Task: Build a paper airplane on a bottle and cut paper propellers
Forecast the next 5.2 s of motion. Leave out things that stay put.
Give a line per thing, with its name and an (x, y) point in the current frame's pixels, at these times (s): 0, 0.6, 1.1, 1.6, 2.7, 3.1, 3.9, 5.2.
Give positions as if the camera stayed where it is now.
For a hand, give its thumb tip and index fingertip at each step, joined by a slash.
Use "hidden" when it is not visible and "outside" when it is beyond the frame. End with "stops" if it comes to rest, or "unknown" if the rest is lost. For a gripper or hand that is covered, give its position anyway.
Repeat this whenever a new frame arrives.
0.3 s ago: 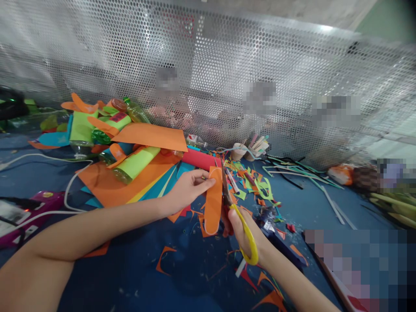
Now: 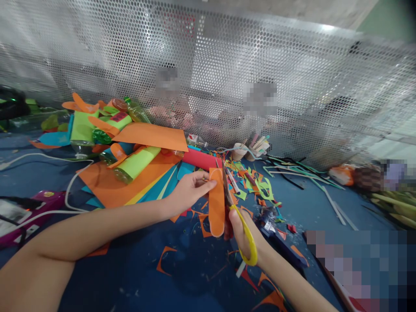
orange paper strip with rounded ends: (216, 202) (219, 204) (218, 203) (213, 201) (205, 195) (204, 175) (199, 161) (188, 182)
left hand: (217, 183)/(217, 185) (218, 184)/(219, 185) (217, 182)/(221, 183) (214, 180)/(219, 183) (212, 177)/(213, 181) (207, 172)/(208, 168) (215, 182)/(207, 182) (215, 184)/(213, 199)
right hand: (228, 207)/(225, 225) (226, 206)/(227, 226) (227, 206)/(233, 231) (223, 207)/(232, 223) (225, 204)/(233, 223) (227, 200)/(237, 218) (244, 212)/(231, 225) (224, 220)/(218, 227)

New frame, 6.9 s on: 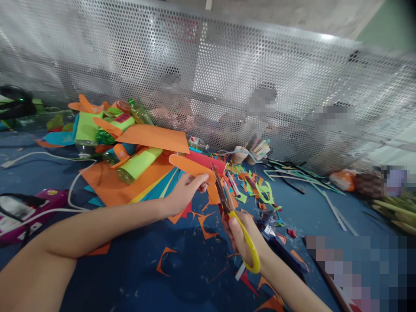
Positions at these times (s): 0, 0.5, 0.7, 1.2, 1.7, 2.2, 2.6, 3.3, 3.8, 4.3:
scissors with yellow and red handles: (231, 215) (231, 215) (231, 215) (231, 215) (230, 214) (229, 215) (230, 215) (230, 214) (234, 207) (246, 199)
orange paper strip with rounded ends: (192, 167) (193, 163) (194, 162) (195, 160) (200, 159) (204, 161) (205, 163) (206, 164) (209, 167) (219, 192)
left hand: (208, 175)/(206, 188) (208, 174)/(205, 182) (208, 173)/(206, 181) (207, 172)/(205, 180) (204, 168)/(203, 178) (209, 174)/(208, 184) (211, 177)/(208, 187) (211, 177)/(208, 186) (213, 180)/(209, 190) (222, 195)/(220, 200)
right hand: (226, 213)/(231, 231) (224, 213)/(231, 231) (223, 213)/(232, 231) (223, 213)/(232, 230) (223, 212)/(232, 230) (224, 215)/(222, 235) (225, 216)/(223, 231) (226, 213)/(228, 231) (222, 206)/(229, 223) (221, 205)/(234, 210)

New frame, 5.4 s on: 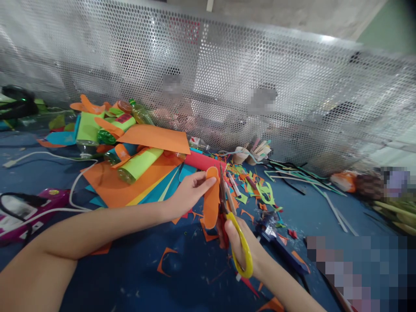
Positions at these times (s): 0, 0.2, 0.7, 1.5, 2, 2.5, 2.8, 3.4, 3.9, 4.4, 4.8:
scissors with yellow and red handles: (230, 218) (229, 217) (229, 216) (228, 214) (237, 193) (237, 192) (240, 190) stops
orange paper strip with rounded ends: (211, 198) (210, 199) (211, 202) (212, 201) (203, 189) (211, 199) (213, 199) (221, 194) (224, 203) (224, 203) (222, 198)
left hand: (217, 179)/(221, 183) (217, 180)/(219, 185) (216, 182)/(220, 185) (215, 181)/(218, 186) (204, 180)/(208, 179) (213, 189)/(213, 191) (217, 189)/(217, 195) (224, 209)/(221, 208) (224, 213)/(224, 211) (228, 217)/(228, 217) (228, 213)/(225, 214)
right hand: (224, 218)/(220, 231) (223, 219)/(223, 237) (224, 217)/(221, 233) (219, 212)/(225, 229) (239, 200)/(247, 207) (238, 201)/(243, 198) (221, 212)/(217, 208) (227, 201)/(229, 207) (228, 200)/(228, 202) (229, 199)/(230, 202) (225, 202)/(225, 203)

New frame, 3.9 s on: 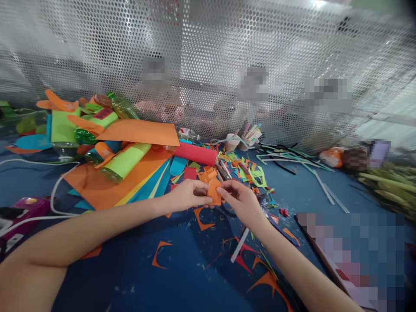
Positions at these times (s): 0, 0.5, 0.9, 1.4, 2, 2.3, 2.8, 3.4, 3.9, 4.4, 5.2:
orange paper strip with rounded ends: (214, 192) (214, 192) (212, 187) (210, 183) (211, 182) (212, 181) (212, 182) (210, 184) (194, 203) stops
left hand: (215, 202)/(215, 200) (219, 205)/(220, 205) (218, 201)/(216, 202) (215, 196)/(212, 198) (214, 195)/(215, 193) (213, 192)/(211, 184) (212, 194)/(212, 181) (207, 196)/(207, 183) (192, 212)/(189, 212) (188, 211)/(189, 210) (189, 213)/(191, 215)
right hand: (218, 188)/(219, 191) (219, 188)/(221, 190) (215, 191)/(217, 192) (215, 194)/(217, 199) (216, 192)/(217, 196) (216, 191)/(218, 194) (220, 190)/(219, 183) (210, 198)/(211, 195) (200, 214)/(203, 217) (201, 213)/(199, 213) (202, 214)/(197, 214)

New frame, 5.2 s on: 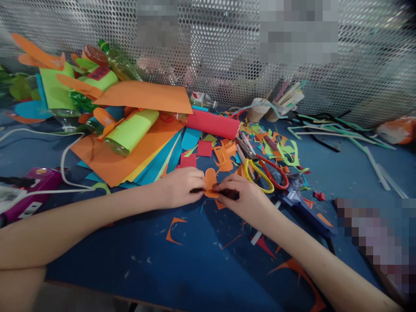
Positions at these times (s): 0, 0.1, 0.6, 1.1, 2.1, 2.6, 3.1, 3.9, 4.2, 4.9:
orange paper strip with rounded ends: (211, 183) (213, 181) (211, 180) (191, 153) stops
rectangular orange paper scrap with notched end: (224, 158) (224, 158) (224, 158) (224, 158) (238, 185) (228, 192) (225, 202) (230, 203) stops
left hand: (204, 192)/(207, 193) (205, 192)/(207, 190) (204, 187)/(203, 188) (189, 154)/(190, 155) (223, 186)/(222, 185) (222, 147)/(224, 146) (238, 208)/(230, 202) (232, 216)/(235, 206) stops
right hand: (219, 193)/(214, 193) (219, 192)/(217, 194) (220, 191)/(217, 190) (228, 175)/(223, 167) (251, 188)/(243, 188) (242, 194)/(232, 192) (249, 173)/(246, 166) (247, 167)/(242, 159) (247, 160)/(241, 156) (245, 146)/(242, 143)

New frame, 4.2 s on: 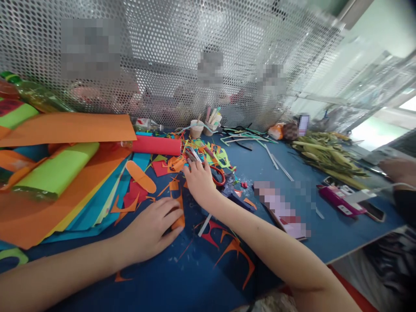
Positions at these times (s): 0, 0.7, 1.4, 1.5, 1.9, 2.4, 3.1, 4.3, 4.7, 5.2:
beige pen: hidden hidden (192, 202) (185, 203) (191, 208) (199, 194) (195, 203) (200, 202) (201, 203) (194, 203)
left hand: (180, 226)/(185, 215) (180, 228)/(185, 217) (175, 215)/(181, 189) (178, 217)/(183, 191) (175, 214)/(176, 215) (176, 217)/(173, 212) (182, 245)/(182, 223) stops
right hand: (189, 173)/(186, 170) (186, 162)/(184, 159) (180, 202)/(175, 200) (183, 193)/(178, 204) (178, 199)/(188, 204) (195, 185)/(198, 192) (186, 196)/(196, 202) (192, 194)/(202, 200) (194, 195)/(203, 201) (186, 195)/(195, 201)

